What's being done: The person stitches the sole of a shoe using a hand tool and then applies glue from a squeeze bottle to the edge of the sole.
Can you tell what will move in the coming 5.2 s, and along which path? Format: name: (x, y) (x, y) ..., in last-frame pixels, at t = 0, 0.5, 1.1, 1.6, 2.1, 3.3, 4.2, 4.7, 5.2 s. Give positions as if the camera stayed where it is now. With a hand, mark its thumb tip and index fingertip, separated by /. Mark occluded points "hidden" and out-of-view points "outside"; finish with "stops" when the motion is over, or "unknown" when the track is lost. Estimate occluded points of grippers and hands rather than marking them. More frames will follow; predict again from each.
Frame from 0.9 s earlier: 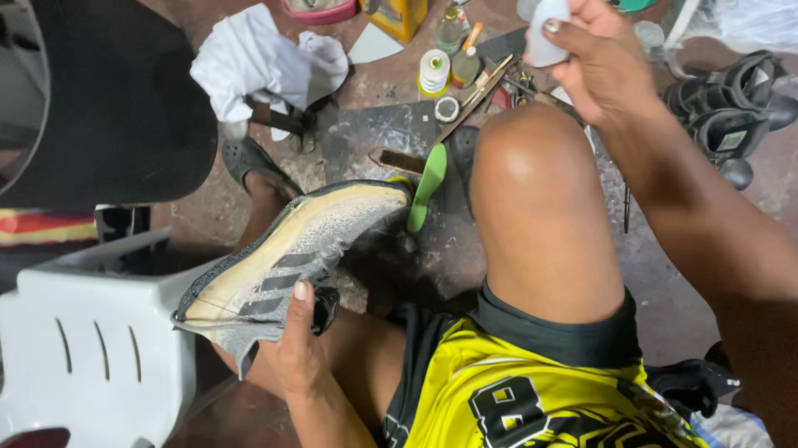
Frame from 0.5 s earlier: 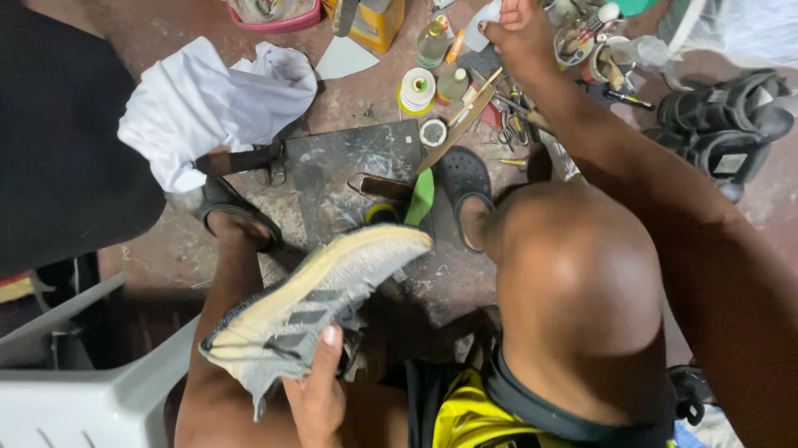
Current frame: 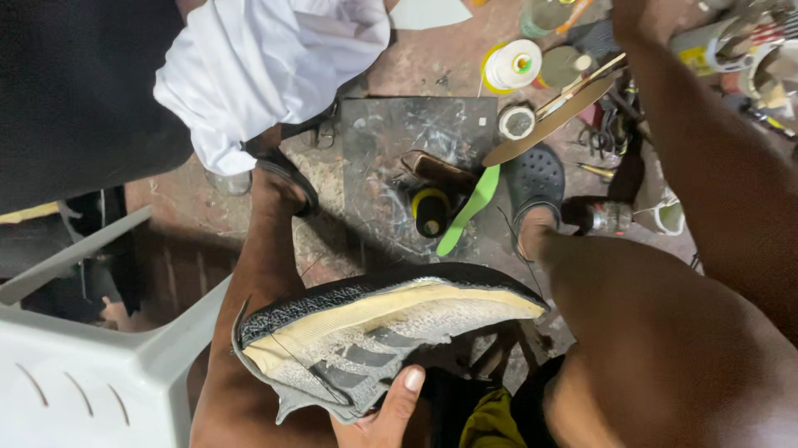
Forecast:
grey knit sneaker with cream and black sole: (380, 333) (393, 378) outside (392, 446) (401, 439) outside (376, 416) (364, 334) (379, 349)
small white glue squeeze bottle: (626, 20) (603, 35) (603, 35) (603, 35) (603, 35) (603, 35) (603, 35) hidden hidden
left hand: (414, 370)/(381, 330) (427, 409)/(415, 374) outside outside outside outside (431, 430)/(415, 408) (422, 347)/(406, 327) (456, 361)/(448, 344)
right hand: outside (653, 73)/(637, 73) outside/(436, 420) outside/(444, 396) outside/(444, 388) outside/(451, 385) outside/(797, 124) (618, 19)/(631, 8) unknown

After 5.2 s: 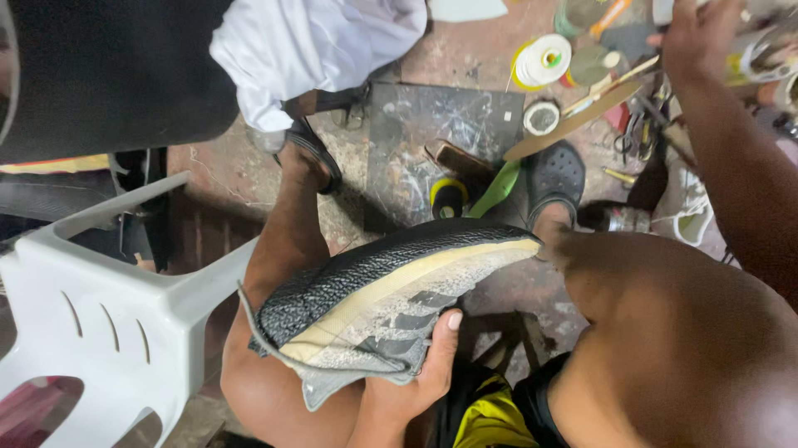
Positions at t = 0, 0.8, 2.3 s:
grey knit sneaker with cream and black sole: (380, 299) (348, 393) (362, 391)
small white glue squeeze bottle: hidden (543, 395) (497, 391)
left hand: (452, 316)/(446, 299) (424, 412)/(408, 385) (445, 416)/(433, 389)

